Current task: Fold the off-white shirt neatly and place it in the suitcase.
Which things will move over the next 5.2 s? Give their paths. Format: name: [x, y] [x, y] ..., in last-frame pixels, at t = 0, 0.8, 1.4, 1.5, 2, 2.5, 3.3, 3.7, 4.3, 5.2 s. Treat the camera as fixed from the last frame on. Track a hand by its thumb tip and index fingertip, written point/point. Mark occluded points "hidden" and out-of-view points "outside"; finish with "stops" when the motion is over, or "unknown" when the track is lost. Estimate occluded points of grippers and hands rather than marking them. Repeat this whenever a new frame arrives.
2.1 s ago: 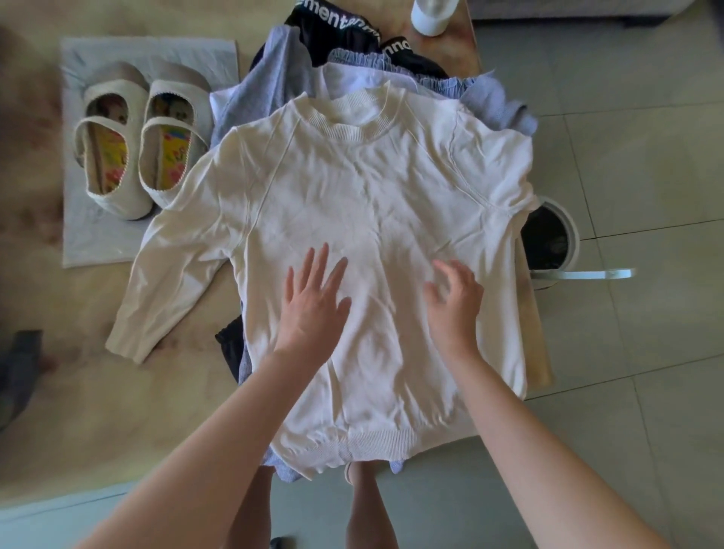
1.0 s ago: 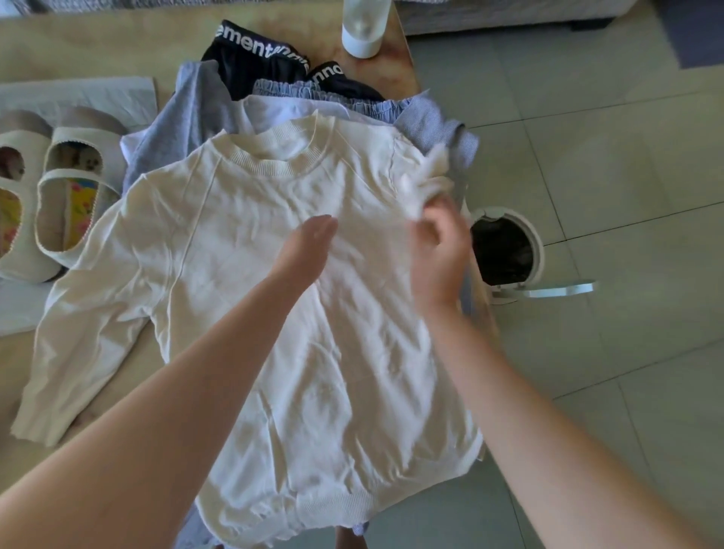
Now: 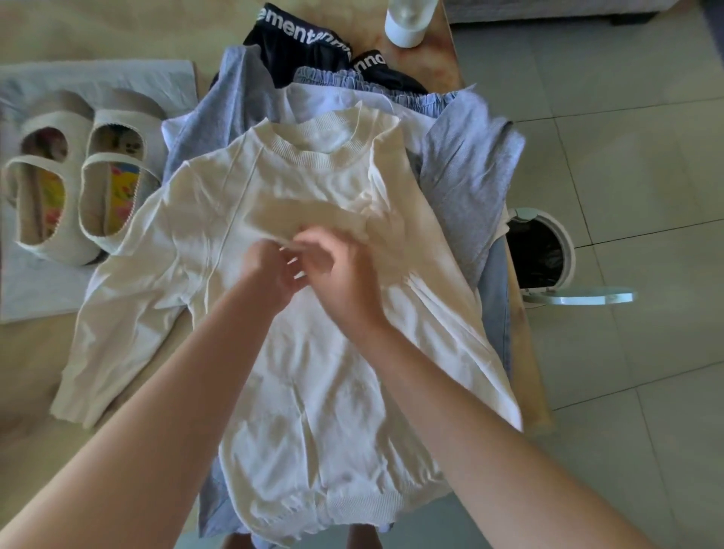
off-white long-sleeved shirt: [334, 328] [334, 313] [340, 304] [346, 304] [349, 299] [350, 302] [349, 308] [345, 315] [323, 322] [342, 312]
left hand: [284, 228]/[309, 226] [263, 277]/[249, 246] [317, 214]/[308, 197] [315, 218]/[306, 202] [312, 201]/[308, 186] [315, 226]/[307, 184] [152, 278]/[123, 241] [99, 333]/[92, 329] [139, 305]/[149, 308] [205, 230]/[202, 213]
right hand: [304, 253]/[296, 238] [388, 181]/[386, 177] [446, 192]/[484, 182] [440, 223]/[475, 222] [454, 215]/[491, 178] [400, 215]/[433, 170] [260, 275]/[273, 228] [200, 334]/[193, 293] [76, 412]/[137, 337] [322, 243]/[337, 229]

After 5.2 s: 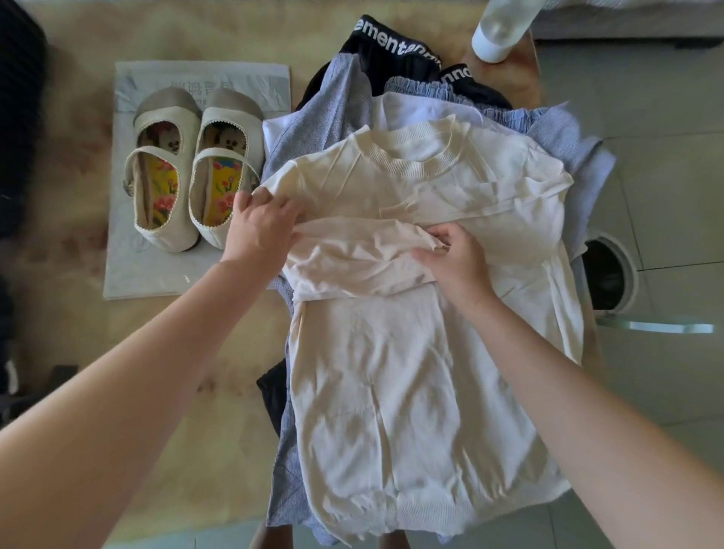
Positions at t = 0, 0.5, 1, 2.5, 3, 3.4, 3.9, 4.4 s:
off-white long-sleeved shirt: [421, 317] [427, 310] [420, 311] [434, 319] [434, 319] [433, 312] [439, 312] [441, 314]
left hand: [298, 227]/[295, 210] [312, 182]/[303, 168] [362, 283]/[354, 234] [290, 246]/[260, 239] [262, 202]/[251, 203] [237, 177]/[235, 186] [261, 173]/[252, 166] [274, 198]/[254, 174]
right hand: [409, 248]/[423, 236] [458, 189]/[459, 201] [411, 260]/[419, 218] [322, 329]/[333, 283] [324, 319]/[332, 287] [296, 307]/[319, 290] [329, 294]/[327, 288] [315, 311]/[320, 297]

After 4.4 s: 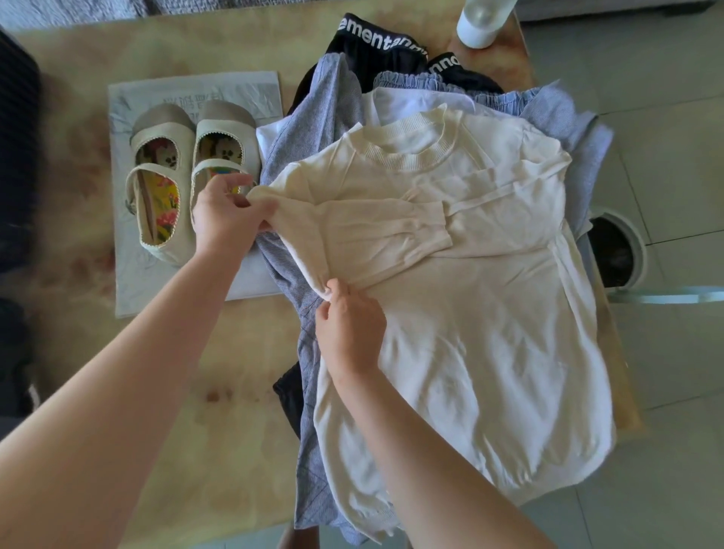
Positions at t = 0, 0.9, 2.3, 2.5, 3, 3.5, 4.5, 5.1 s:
off-white long-sleeved shirt: [450, 303] [494, 304] [517, 286] [505, 287] [513, 282] [500, 292] [494, 281] [506, 288]
left hand: [274, 203]/[252, 181] [519, 140]/[497, 120] [435, 109]/[422, 101] [426, 101]/[427, 90] [469, 171]/[478, 143] [479, 254]/[484, 240] [592, 467]/[597, 446] [522, 399]/[510, 370]
right hand: [324, 312]/[327, 297] [560, 254]/[560, 272] [533, 143]/[546, 111] [512, 128]/[517, 121] [518, 143]/[522, 109] [531, 252]/[555, 230] [596, 387]/[597, 388] [612, 391]/[614, 392]

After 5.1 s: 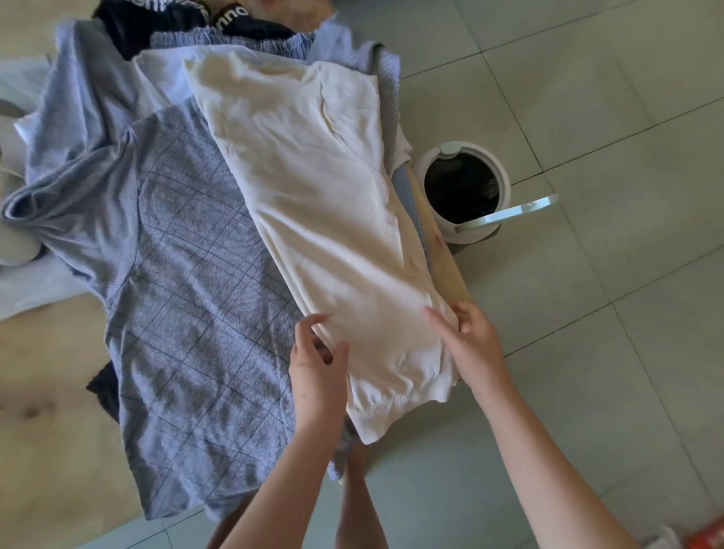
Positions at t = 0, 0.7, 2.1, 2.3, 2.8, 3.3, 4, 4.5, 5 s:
off-white long-sleeved shirt: [339, 238] [341, 242] [340, 242] [345, 246] [339, 256] [330, 224] [326, 197] [324, 200] [322, 207]
left hand: [345, 341]/[329, 315] [310, 325]/[293, 308] [362, 407]/[322, 362] [360, 415]/[323, 362] [338, 428]/[286, 374] [288, 308]/[277, 287] [302, 291]/[268, 262] [305, 300]/[263, 282] [288, 315]/[251, 306]
right hand: [424, 313]/[436, 314] [417, 250]/[425, 251] [443, 377]/[454, 370] [445, 376]/[459, 375] [466, 389]/[471, 391] [432, 242]/[429, 232] [390, 237]/[410, 225] [404, 271]/[419, 262] [416, 285]/[439, 265]

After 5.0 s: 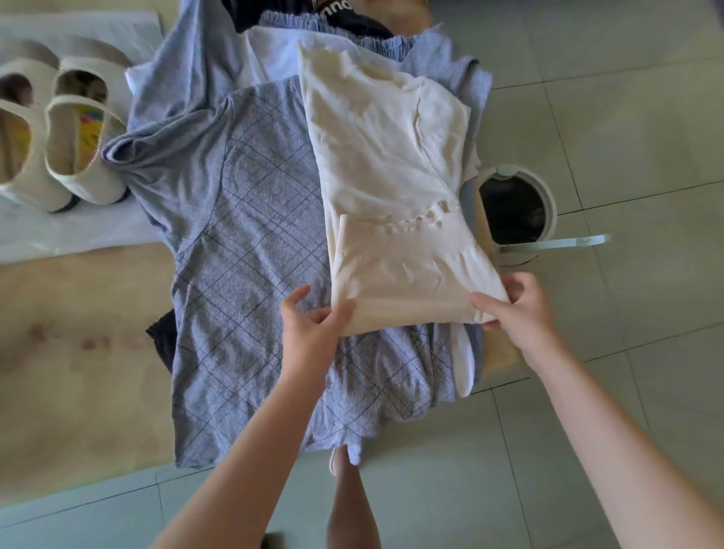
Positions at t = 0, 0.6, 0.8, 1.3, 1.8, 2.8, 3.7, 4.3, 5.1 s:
off-white long-sleeved shirt: [396, 204] [363, 254] [360, 253] [362, 253] [370, 209] [384, 179] [382, 176] [352, 193] [298, 209]
left hand: [352, 299]/[314, 285] [263, 331]/[233, 311] [275, 338]/[254, 299] [265, 375]/[280, 340] [288, 206]/[296, 196] [339, 150]/[309, 103] [342, 180]/[342, 142] [310, 200]/[309, 159] [263, 228]/[258, 189]
right hand: [470, 294]/[495, 280] [413, 386]/[437, 367] [396, 380]/[427, 341] [416, 389]/[403, 375] [461, 268]/[453, 265] [435, 165]/[484, 142] [422, 214]/[433, 165] [398, 236]/[422, 191] [345, 229]/[361, 169]

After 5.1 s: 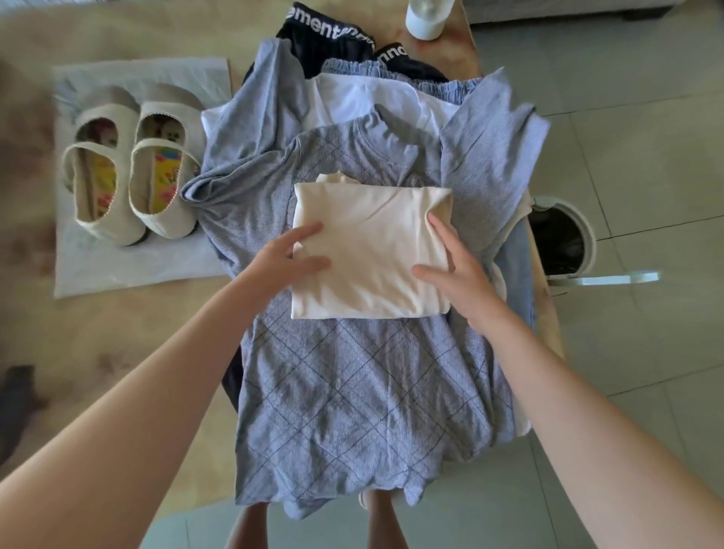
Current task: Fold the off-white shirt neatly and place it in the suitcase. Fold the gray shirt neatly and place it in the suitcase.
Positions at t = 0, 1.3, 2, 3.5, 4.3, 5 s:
off-white long-sleeved shirt: [371, 249] outside outside outside hidden hidden
gray diamond-patterned shirt: [368, 340] [368, 340] [368, 340] [368, 340] [382, 299] [403, 296]
left hand: [331, 264]/[323, 226] outside outside [25, 307]/[48, 276] [218, 280]/[236, 291] [265, 364]/[265, 363]
right hand: [412, 267]/[428, 209] outside outside [192, 313]/[206, 280] [209, 415]/[214, 425] [233, 248]/[251, 218]

